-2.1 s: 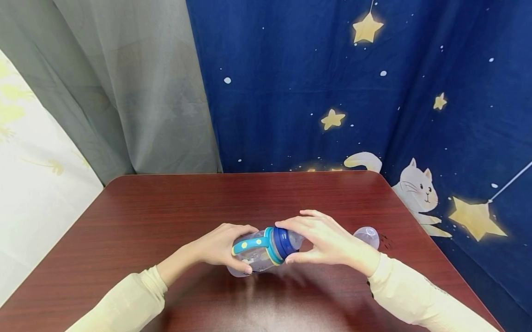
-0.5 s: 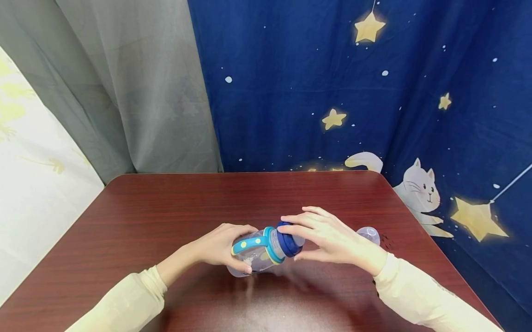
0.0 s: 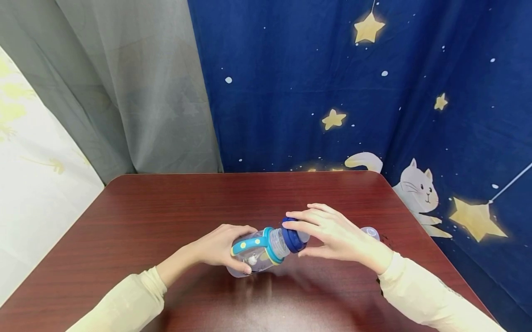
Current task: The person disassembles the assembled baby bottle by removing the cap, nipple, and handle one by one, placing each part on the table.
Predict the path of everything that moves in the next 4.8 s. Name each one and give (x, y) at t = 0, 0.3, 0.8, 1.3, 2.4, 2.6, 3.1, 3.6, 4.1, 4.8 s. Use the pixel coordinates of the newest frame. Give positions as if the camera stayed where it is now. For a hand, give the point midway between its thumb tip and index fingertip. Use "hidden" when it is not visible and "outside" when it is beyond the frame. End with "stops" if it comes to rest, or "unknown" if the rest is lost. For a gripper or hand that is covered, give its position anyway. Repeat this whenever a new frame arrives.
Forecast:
dark blue nipple collar with straw: (294, 236) (297, 232) (304, 224) (307, 213) (331, 186) (335, 185) (344, 185) (353, 190) (353, 196) (347, 211)
right hand: (287, 242) (290, 239) (297, 231) (300, 221) (323, 191) (328, 190) (337, 191) (346, 195) (347, 201) (342, 216)

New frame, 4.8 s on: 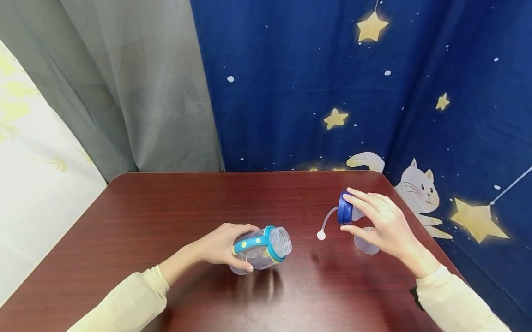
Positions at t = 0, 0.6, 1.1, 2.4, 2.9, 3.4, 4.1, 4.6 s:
dark blue nipple collar with straw: (346, 209) (344, 222) (348, 232) (364, 251) (363, 258) (360, 263) stops
right hand: (341, 214) (338, 226) (341, 235) (358, 257) (356, 264) (353, 268) (353, 267) (350, 265)

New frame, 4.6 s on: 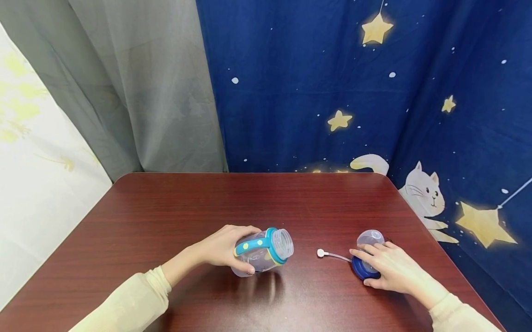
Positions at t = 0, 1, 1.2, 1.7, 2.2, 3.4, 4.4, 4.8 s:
teal and yellow bottle handle ring: (270, 244) (274, 246) (275, 246) (276, 245) hidden (277, 246) (282, 245) (286, 240)
right hand: (353, 268) (307, 247) (298, 248) (289, 252) (290, 250) (290, 255) (296, 250) (301, 246)

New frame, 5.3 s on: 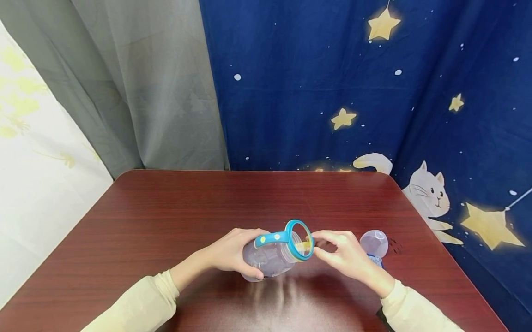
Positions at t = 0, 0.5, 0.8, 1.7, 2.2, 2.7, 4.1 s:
teal and yellow bottle handle ring: (291, 240) (295, 235) (300, 232) (305, 222) (309, 211) (312, 200) (310, 178)
right hand: (306, 246) (309, 244) (314, 242) (319, 230) (322, 221) (327, 211) (326, 192)

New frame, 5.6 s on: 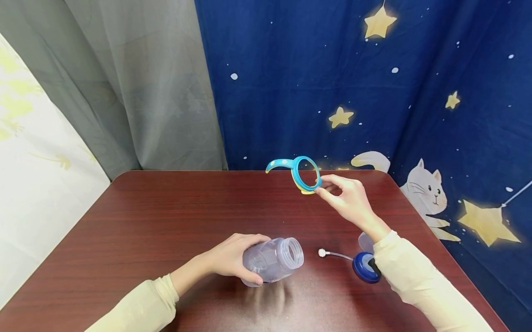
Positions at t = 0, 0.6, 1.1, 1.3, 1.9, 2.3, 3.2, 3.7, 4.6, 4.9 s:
teal and yellow bottle handle ring: (299, 172) (297, 177) (295, 179) (295, 180) (294, 183) (294, 186) (287, 194) (286, 196) stops
right hand: (313, 187) (308, 191) (307, 193) (306, 194) (305, 197) (304, 200) (296, 206) (295, 208) (296, 212) (296, 212)

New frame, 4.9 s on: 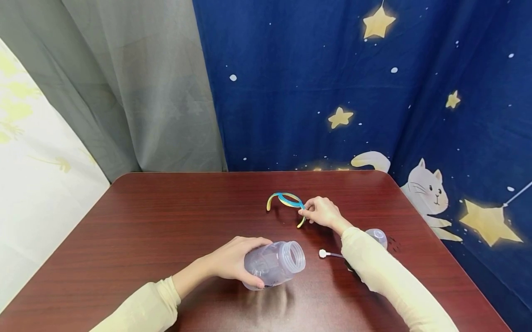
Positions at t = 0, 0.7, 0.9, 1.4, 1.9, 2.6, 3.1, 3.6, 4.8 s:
right hand: (297, 214) (298, 215) (298, 215) (298, 216) (298, 217) (301, 213) (304, 208) (304, 204) (315, 190)

